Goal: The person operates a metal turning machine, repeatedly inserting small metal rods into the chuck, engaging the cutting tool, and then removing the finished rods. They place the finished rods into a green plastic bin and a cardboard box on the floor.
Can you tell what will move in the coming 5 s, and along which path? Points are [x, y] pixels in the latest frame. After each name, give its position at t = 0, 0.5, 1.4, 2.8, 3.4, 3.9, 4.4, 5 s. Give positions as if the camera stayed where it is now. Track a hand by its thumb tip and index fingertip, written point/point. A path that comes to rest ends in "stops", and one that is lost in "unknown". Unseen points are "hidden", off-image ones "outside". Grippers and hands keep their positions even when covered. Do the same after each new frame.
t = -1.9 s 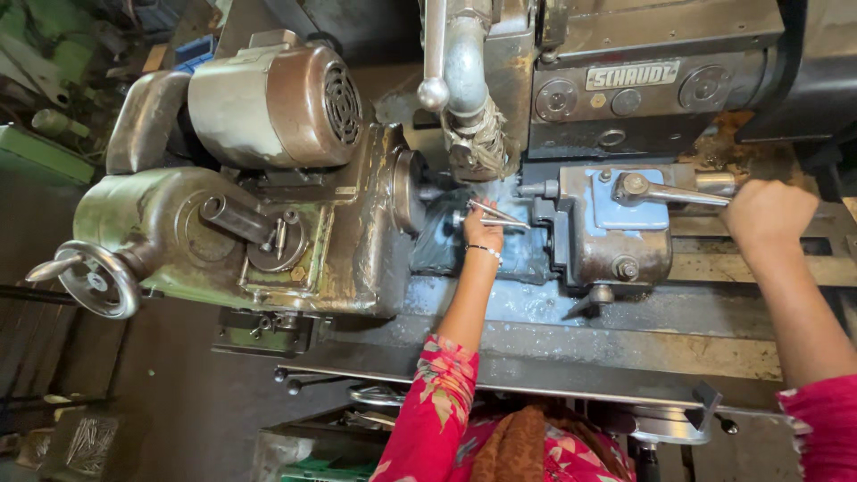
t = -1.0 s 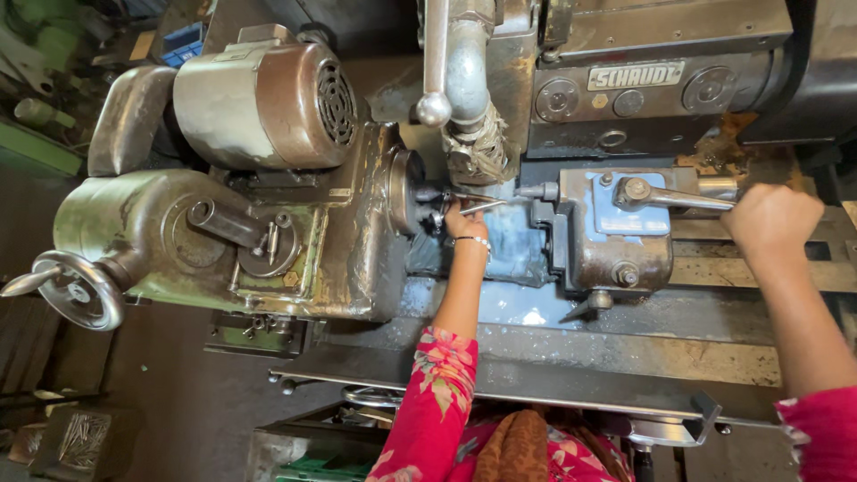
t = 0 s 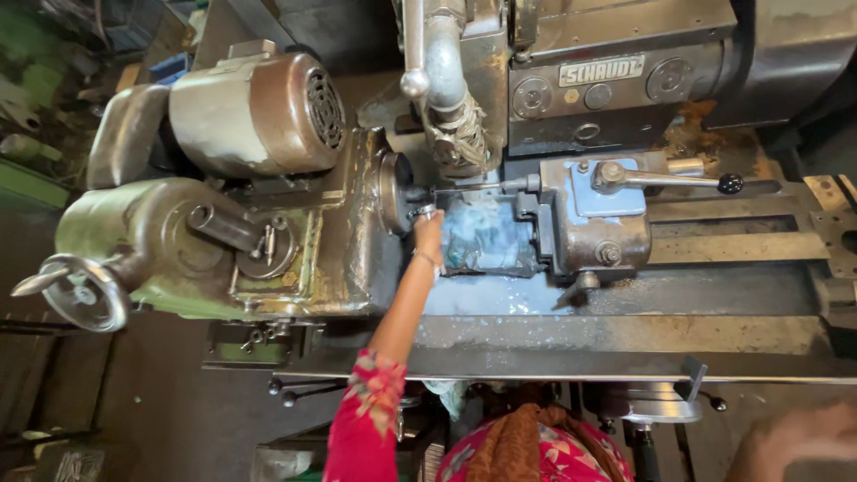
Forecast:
steel rod: [427, 213] [318, 365] [399, 468] outside outside outside stops
small metal wrench: hidden hidden [435, 468] outside outside outside outside outside
metal drive dog clamp: [424, 212] [317, 372] outside hidden hidden hidden hidden outside
left hand: [441, 212]/[441, 209] [342, 365]/[325, 365] [409, 476]/outside outside outside outside outside outside
right hand: [833, 375]/[819, 381] [589, 357]/[592, 338] [437, 454]/[431, 472] outside outside outside outside outside

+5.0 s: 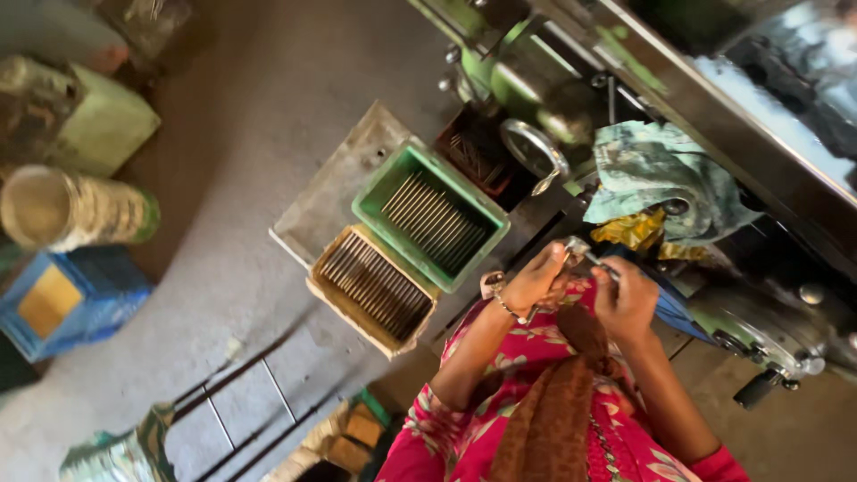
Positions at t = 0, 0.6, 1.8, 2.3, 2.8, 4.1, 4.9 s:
steel rod: [549, 284] [569, 300] [656, 315] [709, 306] [823, 260] outside outside
small metal wrench: [600, 264] [614, 285] [709, 284] [806, 285] [842, 269] outside hidden
metal drive dog clamp: [576, 249] [590, 267] [673, 265] [744, 261] [817, 246] outside outside
left hand: [558, 247]/[575, 265] [579, 249]/[578, 291] [663, 247]/[655, 290] [737, 249]/[721, 273] outside/[837, 269] outside outside
right hand: [596, 266]/[606, 262] [610, 291]/[619, 284] [717, 306]/[728, 292] [792, 321]/[810, 313] [843, 295]/outside outside outside

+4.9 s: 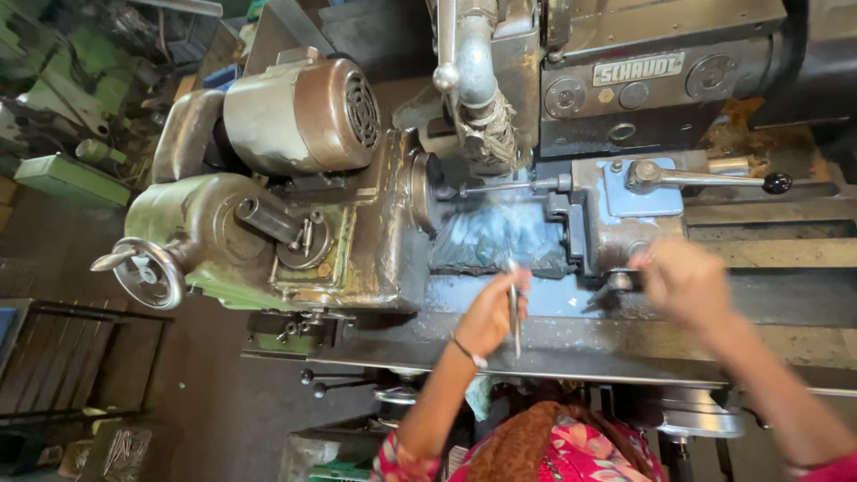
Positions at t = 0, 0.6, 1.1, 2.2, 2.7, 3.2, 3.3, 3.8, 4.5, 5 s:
tailstock lever with black knob: [712, 179] [714, 177] [715, 179] [702, 174] [700, 175] [700, 174] [700, 174] [683, 187] [694, 185] [694, 185]
steel rod: [497, 186] [497, 186] [497, 186] [505, 207] [493, 199] [493, 198] [493, 196] [490, 191] [478, 226] [348, 296]
steel rod: [514, 315] [491, 241] [522, 217] [502, 196] [492, 185] [491, 185] [494, 184] [494, 179] [494, 192] [494, 192]
metal drive dog clamp: [512, 272] [477, 212] [489, 206] [470, 190] [461, 187] [460, 186] [461, 184] [458, 185] [458, 197] [458, 197]
metal drive dog clamp: [462, 189] [462, 189] [462, 189] [464, 219] [455, 217] [455, 215] [454, 214] [455, 212] [447, 216] [349, 291]
left hand: [511, 273]/[522, 276] [487, 210]/[485, 219] [505, 202]/[505, 200] [481, 193]/[480, 190] [469, 190]/[470, 187] [468, 187]/[466, 184] [468, 187]/[470, 184] [465, 181]/[468, 177] [463, 198]/[457, 195] [369, 293]/[362, 291]
right hand: [647, 262]/[645, 264] [753, 197]/[777, 194] [750, 189]/[771, 180] [747, 174]/[756, 182] [747, 179]/[753, 183] [745, 177]/[756, 180] [746, 170]/[756, 177] [726, 203]/[736, 210] outside [618, 361]/[625, 351]

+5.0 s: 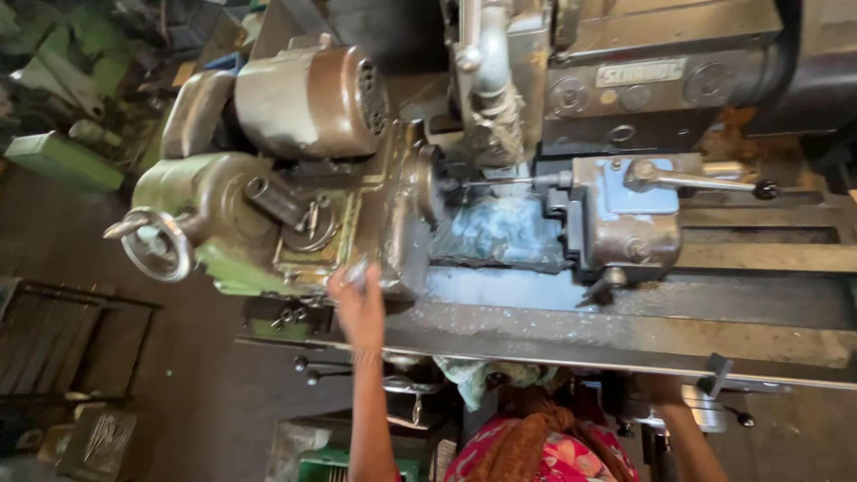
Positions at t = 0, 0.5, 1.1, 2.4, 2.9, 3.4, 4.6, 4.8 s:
steel rod: [356, 276] [359, 462] outside [363, 481] [369, 464] [389, 473] stops
small metal wrench: hidden [461, 420] [428, 472] [498, 456] outside outside outside outside
metal drive dog clamp: [356, 273] [355, 464] outside hidden hidden hidden hidden hidden
left hand: [377, 274]/[369, 273] [372, 447]/[371, 451] [394, 472]/outside outside [362, 475]/[345, 457] outside outside outside
right hand: [616, 354]/[623, 345] [450, 403]/[448, 414] [420, 458]/[417, 471] [497, 453]/[506, 454] outside outside outside outside

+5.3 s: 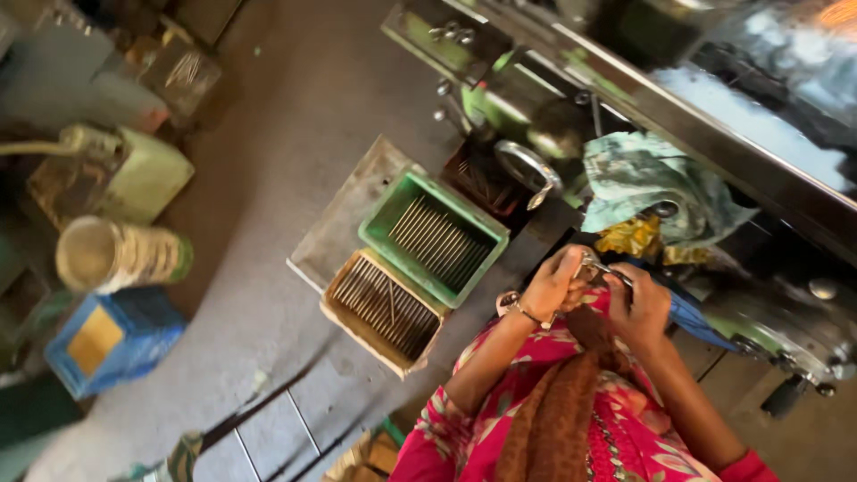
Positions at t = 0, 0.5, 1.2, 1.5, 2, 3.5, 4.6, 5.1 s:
steel rod: [564, 295] [672, 331] [719, 312] [763, 304] outside outside outside outside
small metal wrench: [613, 273] [653, 338] [736, 270] [759, 277] outside hidden hidden hidden
metal drive dog clamp: [588, 262] [693, 332] [772, 268] [853, 276] outside outside outside outside
left hand: [577, 251]/[584, 270] [648, 340]/[645, 307] [670, 237]/[682, 268] [729, 239]/[724, 272] outside/[809, 216] outside outside outside
right hand: [610, 275]/[616, 268] [651, 315]/[648, 337] [737, 282]/[753, 282] [763, 296]/[782, 290] outside outside outside outside

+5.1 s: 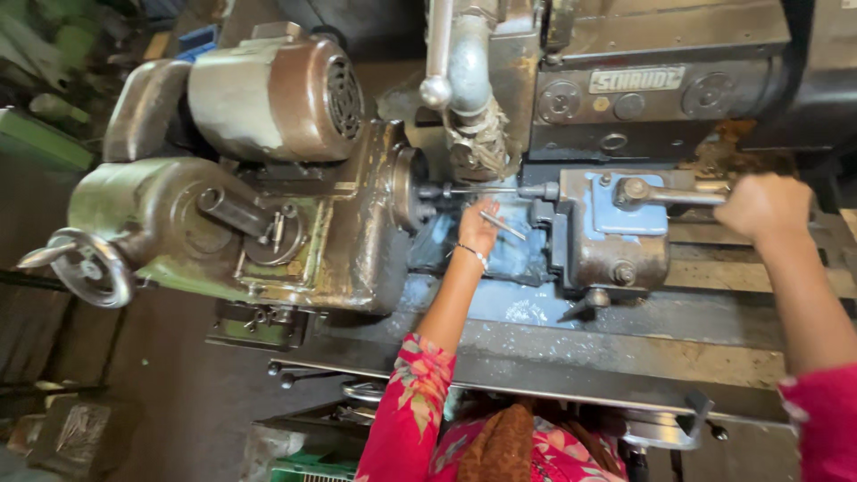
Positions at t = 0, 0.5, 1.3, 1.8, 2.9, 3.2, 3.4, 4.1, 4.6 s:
tailstock lever with black knob: [690, 195] [676, 200] [686, 196] [673, 193] [713, 192] [713, 192] hidden hidden hidden
steel rod: [483, 190] [479, 211] [479, 201] [473, 184] [432, 211] [328, 344] [351, 417] outside outside
steel rod: [501, 224] [489, 226] [478, 194] [477, 174] [487, 184] [487, 184] [487, 184] hidden hidden
small metal wrench: hidden hidden hidden hidden hidden hidden [491, 401] outside outside
metal drive dog clamp: [447, 191] [455, 202] [441, 211] [437, 203] [433, 206] [333, 335] [356, 407] outside outside
metal drive dog clamp: [474, 209] [468, 206] [447, 186] [441, 180] [447, 187] [447, 187] hidden hidden hidden
left hand: [487, 197]/[486, 195] [473, 189]/[472, 187] [452, 187]/[451, 183] [451, 177]/[453, 172] [444, 215]/[440, 214] [345, 342]/[332, 338] [356, 413]/[354, 409] outside outside
right hand: [723, 210]/[741, 201] [710, 210]/[726, 211] [723, 208]/[740, 207] [706, 220]/[723, 220] [613, 355]/[619, 340] [577, 365]/[576, 351] [487, 396]/[485, 389] outside outside

